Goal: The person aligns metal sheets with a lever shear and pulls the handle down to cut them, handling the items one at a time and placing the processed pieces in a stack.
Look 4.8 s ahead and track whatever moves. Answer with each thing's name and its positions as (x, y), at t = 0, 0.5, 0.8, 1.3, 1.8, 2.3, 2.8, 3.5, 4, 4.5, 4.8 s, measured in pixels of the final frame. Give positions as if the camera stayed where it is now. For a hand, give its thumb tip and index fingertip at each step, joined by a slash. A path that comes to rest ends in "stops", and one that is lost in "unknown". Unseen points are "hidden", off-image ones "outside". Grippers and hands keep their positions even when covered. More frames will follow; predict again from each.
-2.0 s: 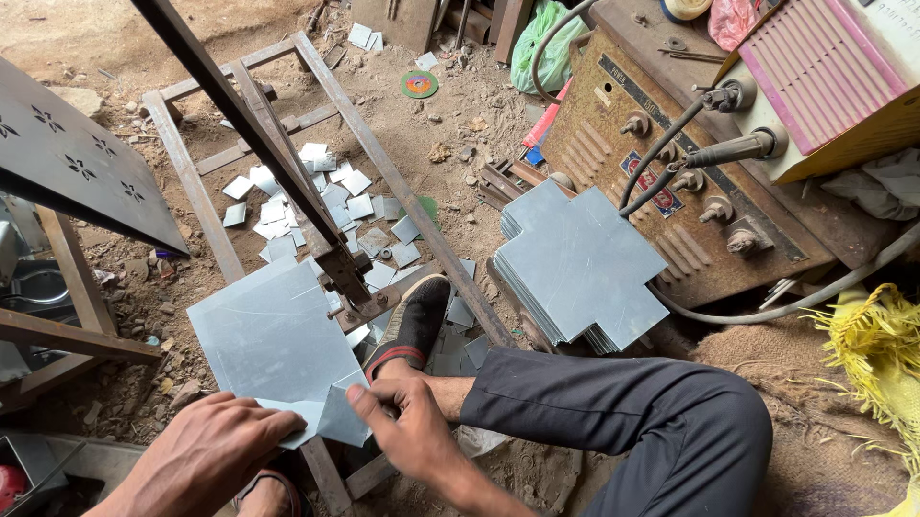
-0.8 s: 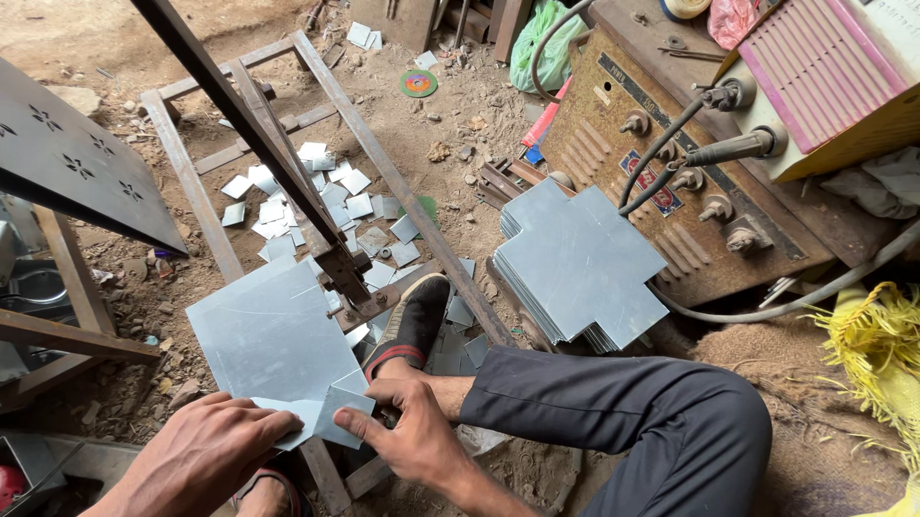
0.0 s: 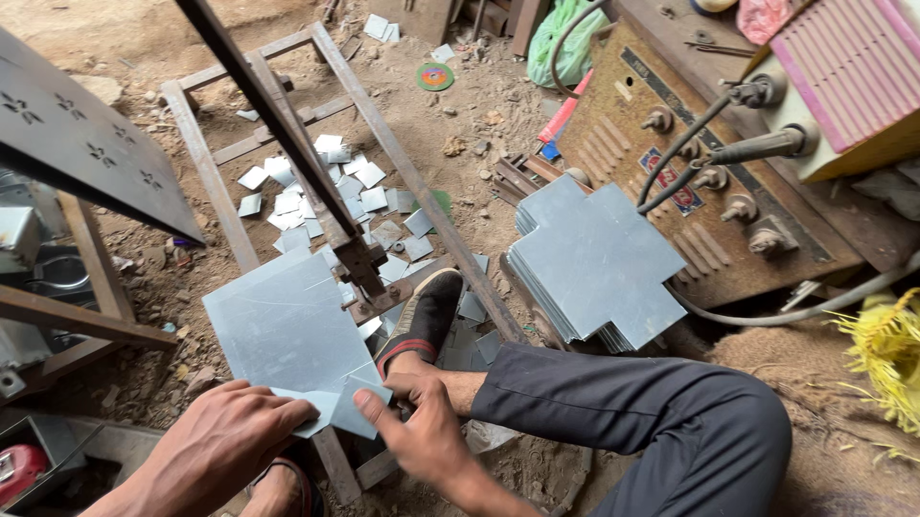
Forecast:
cross-shaped notched metal sheet: (309, 408) (307, 410) (318, 410) (320, 415) (314, 417) (319, 414) (322, 413) (357, 402) (402, 425) (564, 346) (600, 256)
small square metal offcut: (359, 408) (352, 414) (386, 369) hidden hidden hidden hidden hidden hidden hidden hidden
left hand: (290, 433)/(299, 420) (282, 426)/(301, 414) (282, 425)/(302, 410) (281, 442)/(297, 417) (288, 437)/(283, 430) (285, 432)/(281, 432) (284, 430)/(307, 412) (305, 482)/(340, 426) outside/(377, 480) (324, 408)/(356, 314) (468, 340)/(457, 319)
right hand: (357, 397)/(362, 409) (348, 410)/(367, 422) (380, 375)/(382, 385) (419, 342)/(419, 313) (403, 360)/(410, 357) (399, 361)/(408, 362) (392, 370)/(397, 363) (520, 285)/(478, 312) (484, 328)/(474, 307) (710, 363)/(721, 299) (695, 305)/(749, 283)

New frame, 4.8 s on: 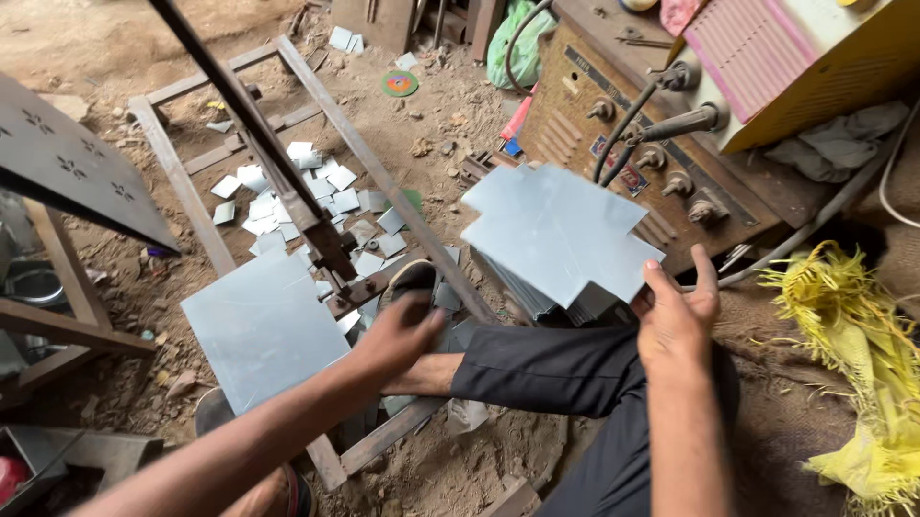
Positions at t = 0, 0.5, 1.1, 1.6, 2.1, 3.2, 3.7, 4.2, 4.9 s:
left hand: (443, 314)/(434, 300) (510, 283)/(510, 273) (508, 286)/(511, 275) (510, 287)/(512, 273) (516, 286)/(511, 273) (256, 464)/(235, 457) (255, 467)/(252, 447) (259, 453)/(239, 451) (253, 461)/(232, 457)
right hand: (648, 268)/(696, 245) (631, 300)/(680, 276) (580, 321)/(645, 257) (587, 315)/(655, 250) (588, 311)/(642, 261) (428, 334)/(425, 312) (365, 291)/(379, 286) (374, 286)/(382, 285) (364, 283)/(369, 282)

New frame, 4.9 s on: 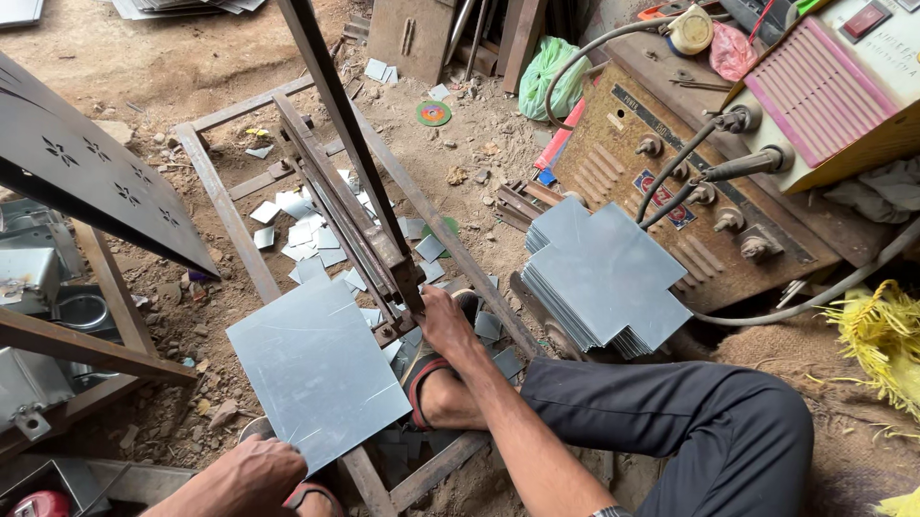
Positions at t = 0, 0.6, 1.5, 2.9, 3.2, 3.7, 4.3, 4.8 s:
left hand: (295, 490)/(273, 485) outside/(251, 484) (313, 516)/(328, 481) (286, 492)/(288, 462) (288, 488)/(289, 456) (286, 497)/(283, 481) outside/(274, 502) (281, 513)/(280, 499)
right hand: (407, 308)/(410, 307) (424, 309)/(430, 298) (419, 307)/(432, 290) (410, 320)/(415, 309) (432, 325)/(433, 311) (461, 401)/(465, 393) (464, 374)/(454, 367) (462, 370)/(456, 360)

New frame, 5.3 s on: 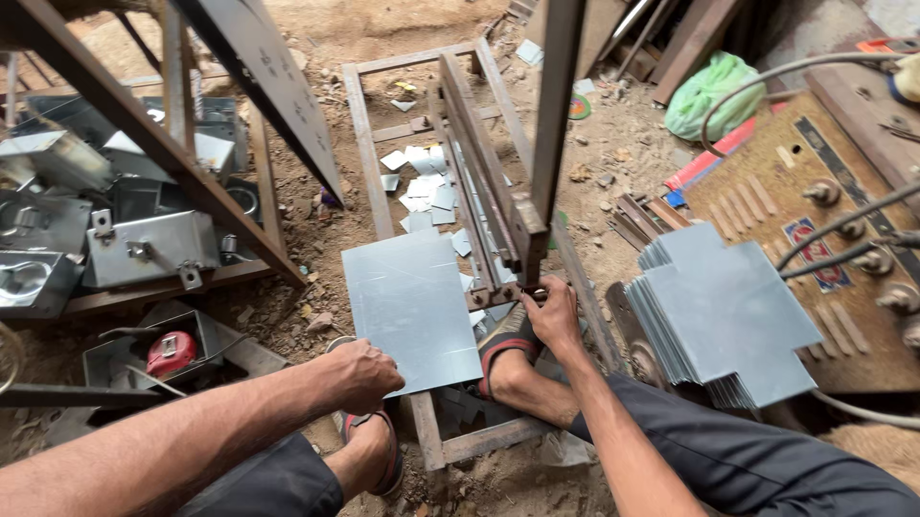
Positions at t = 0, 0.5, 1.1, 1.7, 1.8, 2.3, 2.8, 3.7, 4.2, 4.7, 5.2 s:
right hand: (522, 297)/(529, 287) (508, 292)/(514, 284) (508, 295)/(529, 286) (513, 283)/(527, 290) (511, 285)/(527, 292) (516, 289)/(523, 282) (508, 287)/(525, 286) (526, 298)/(516, 280) (517, 278)/(522, 280) (521, 296)/(527, 300) (517, 295)/(529, 299)

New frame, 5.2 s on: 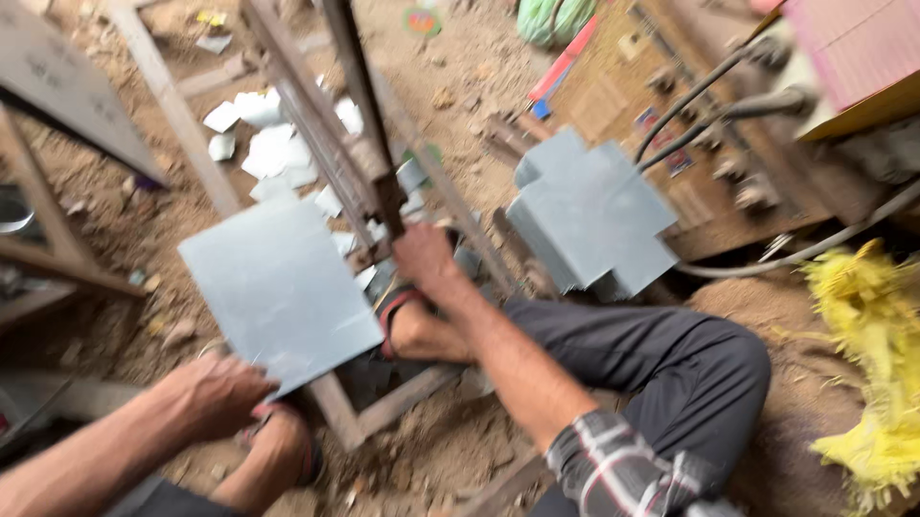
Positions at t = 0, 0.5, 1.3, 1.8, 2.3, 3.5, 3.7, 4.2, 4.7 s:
left hand: (255, 416)/(260, 394) (274, 418)/(272, 394) (266, 408)/(267, 389) (269, 417)/(270, 392) (270, 416)/(271, 390) (266, 414)/(264, 394) (267, 409)/(267, 390) (253, 417)/(237, 401) (243, 416)/(229, 410)
right hand: (399, 249)/(413, 250) (392, 251)/(396, 217) (387, 239)/(411, 241) (385, 236)/(413, 243) (402, 228)/(404, 217) (403, 236)/(405, 221) (403, 233)/(405, 218) (362, 352)/(360, 325) (364, 347)/(315, 323)

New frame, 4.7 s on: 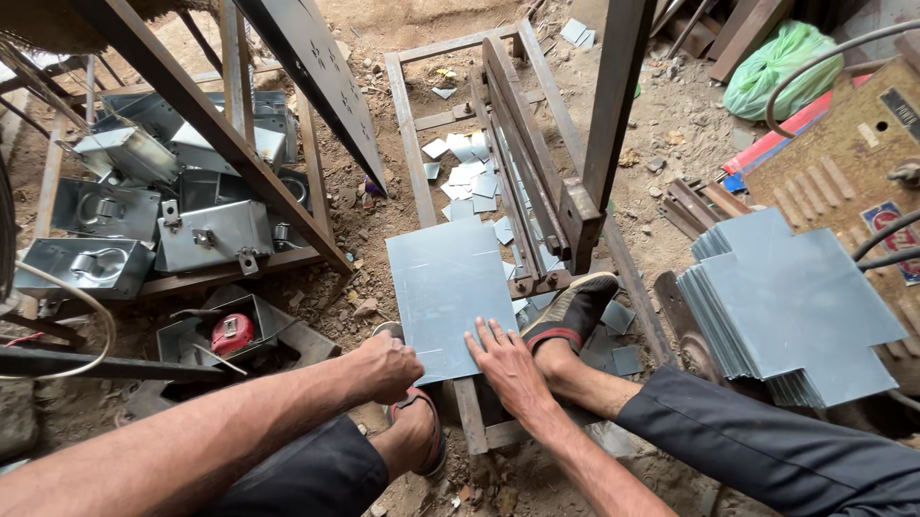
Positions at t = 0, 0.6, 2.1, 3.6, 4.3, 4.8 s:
rectangular scribed metal sheet: (453, 299) (444, 302) (563, 354) (467, 241) (488, 222) (485, 212)
long steel shear lever handle: (614, 101) (614, 101) (614, 101) (614, 101) outside outside
left hand: (399, 385)/(390, 377) (440, 304)/(413, 282) (440, 283)/(425, 315) (457, 261)/(435, 264) (466, 243)/(450, 241) (467, 231)/(446, 228)
right hand: (508, 362)/(473, 327) (475, 356)/(470, 338) (683, 445)/(657, 427) (629, 323)/(601, 310) (683, 4)/(582, 85) outside/(595, 86)

